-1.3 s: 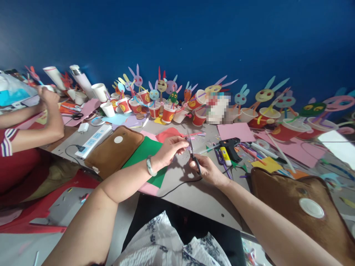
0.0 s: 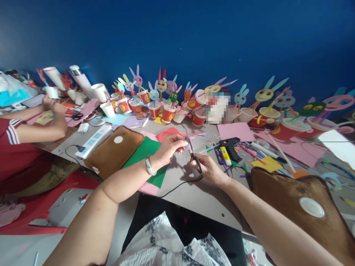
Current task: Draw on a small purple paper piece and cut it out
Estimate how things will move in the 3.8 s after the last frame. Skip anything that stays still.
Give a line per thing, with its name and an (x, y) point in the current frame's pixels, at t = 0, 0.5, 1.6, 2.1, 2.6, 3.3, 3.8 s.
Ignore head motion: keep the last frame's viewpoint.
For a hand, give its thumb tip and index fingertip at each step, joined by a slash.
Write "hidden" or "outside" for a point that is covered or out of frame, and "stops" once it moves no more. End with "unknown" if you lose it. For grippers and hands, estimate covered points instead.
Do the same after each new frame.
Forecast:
black-handled scissors: (193, 153) (193, 153) (202, 149) (212, 146) (210, 144) (213, 142) (215, 142)
small purple paper piece: (189, 143) (188, 144) (192, 147) (205, 143) (201, 143) (203, 142) (205, 142)
left hand: (189, 141)/(183, 144) (188, 141)/(182, 144) (192, 147)/(189, 148) (204, 140)/(201, 143) (203, 142)/(199, 145) (202, 146)/(202, 145) (205, 144)/(201, 147)
right hand: (189, 160)/(195, 166) (189, 160)/(197, 166) (192, 154)/(193, 156) (204, 145)/(202, 148) (200, 148)/(201, 150) (202, 146)/(204, 151) (203, 146)/(206, 152)

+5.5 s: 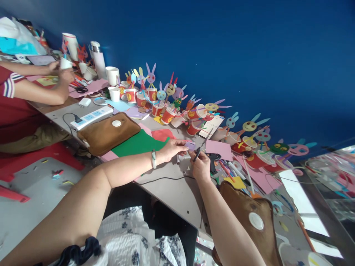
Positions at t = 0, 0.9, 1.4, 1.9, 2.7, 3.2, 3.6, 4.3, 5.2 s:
black-handled scissors: (199, 150) (200, 150) (204, 149) (199, 149) (198, 150) (197, 150) (196, 149) (194, 151) (156, 174)
small purple paper piece: (191, 146) (191, 145) (190, 146) (189, 147) (190, 147) (186, 147) (186, 148) (177, 142) hidden
left hand: (191, 149)/(191, 145) (192, 148)/(192, 147) (190, 146)/(192, 146) (189, 145)/(189, 147) (188, 147)/(188, 147) (184, 137)/(188, 146) (191, 148)/(189, 148) (180, 145)/(177, 143) (172, 156)/(172, 154)
right hand: (189, 151)/(191, 154) (189, 150)/(189, 155) (191, 150)/(192, 154) (189, 151)/(191, 155) (189, 151)/(190, 155) (187, 152)/(190, 156) (187, 152)/(190, 156) (185, 151)/(189, 159) (162, 174)/(164, 172)

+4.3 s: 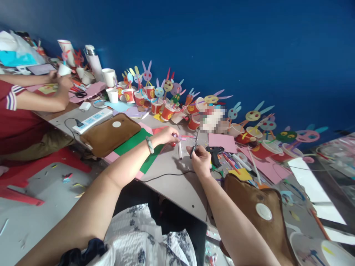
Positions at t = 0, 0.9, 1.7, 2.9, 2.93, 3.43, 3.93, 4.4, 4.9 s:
black-handled scissors: (195, 146) (159, 171) (159, 172) (192, 149) (192, 148) (182, 151) (185, 148) (187, 148) (178, 152)
red paper sheet: (159, 132) (159, 132) (159, 132) (159, 132) (159, 132) (159, 132) (159, 132) (173, 135) (178, 135)
left hand: (181, 141)/(178, 140) (174, 153)/(174, 151) (172, 157)/(172, 157) (166, 146)/(167, 142) (166, 146)/(167, 142) (166, 145)/(168, 139) (162, 138)/(167, 133) (163, 129)/(165, 130) (171, 144)/(170, 135)
right hand: (187, 147)/(192, 154) (165, 171)/(167, 169) (164, 172)/(167, 170) (186, 147)/(188, 155) (185, 148)/(187, 155) (178, 153)/(185, 160) (180, 151)/(187, 159) (182, 149)/(188, 158) (177, 156)/(182, 160)

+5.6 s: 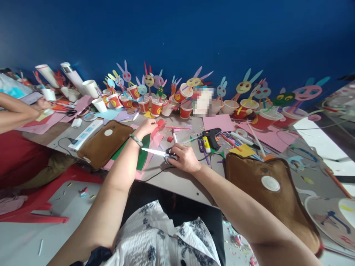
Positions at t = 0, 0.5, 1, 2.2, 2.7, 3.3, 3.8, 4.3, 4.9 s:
black-handled scissors: (164, 154) (170, 144) (186, 136) (185, 137) (185, 137) (185, 137) (184, 136) (170, 144) (167, 147)
small green paper scrap: hidden hidden hidden (154, 122) (153, 119) (157, 122) (160, 124) (162, 128) hidden
left hand: (156, 126)/(155, 128) (154, 124)/(153, 125) (160, 129)/(160, 126) (160, 120)/(159, 124) (159, 116)/(158, 121) (156, 114)/(158, 120) (168, 130)/(164, 123) (165, 130)/(166, 128) (164, 128)/(165, 130)
right hand: (167, 158)/(170, 156) (170, 149)/(176, 152) (179, 135)/(185, 143) (179, 135)/(185, 144) (179, 135)/(184, 144) (177, 135)/(184, 144) (177, 136)/(184, 145) (172, 149)/(177, 151) (171, 152)/(174, 152)

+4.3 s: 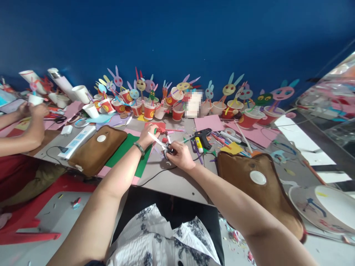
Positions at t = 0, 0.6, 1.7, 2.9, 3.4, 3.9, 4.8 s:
black-handled scissors: (164, 146) (162, 150) (247, 132) (243, 141) (240, 139) (237, 140) (192, 160)
left hand: (158, 133)/(159, 131) (158, 131)/(159, 132) (157, 129)/(158, 129) (162, 128)/(161, 129) (158, 127)/(160, 129) (165, 138)/(169, 133) (166, 141)/(168, 139)
right hand: (167, 152)/(171, 153) (166, 154)/(169, 155) (240, 138)/(242, 143) (242, 143)/(246, 150) (238, 142)/(243, 147) (238, 141)/(241, 143) (196, 130)/(196, 131)

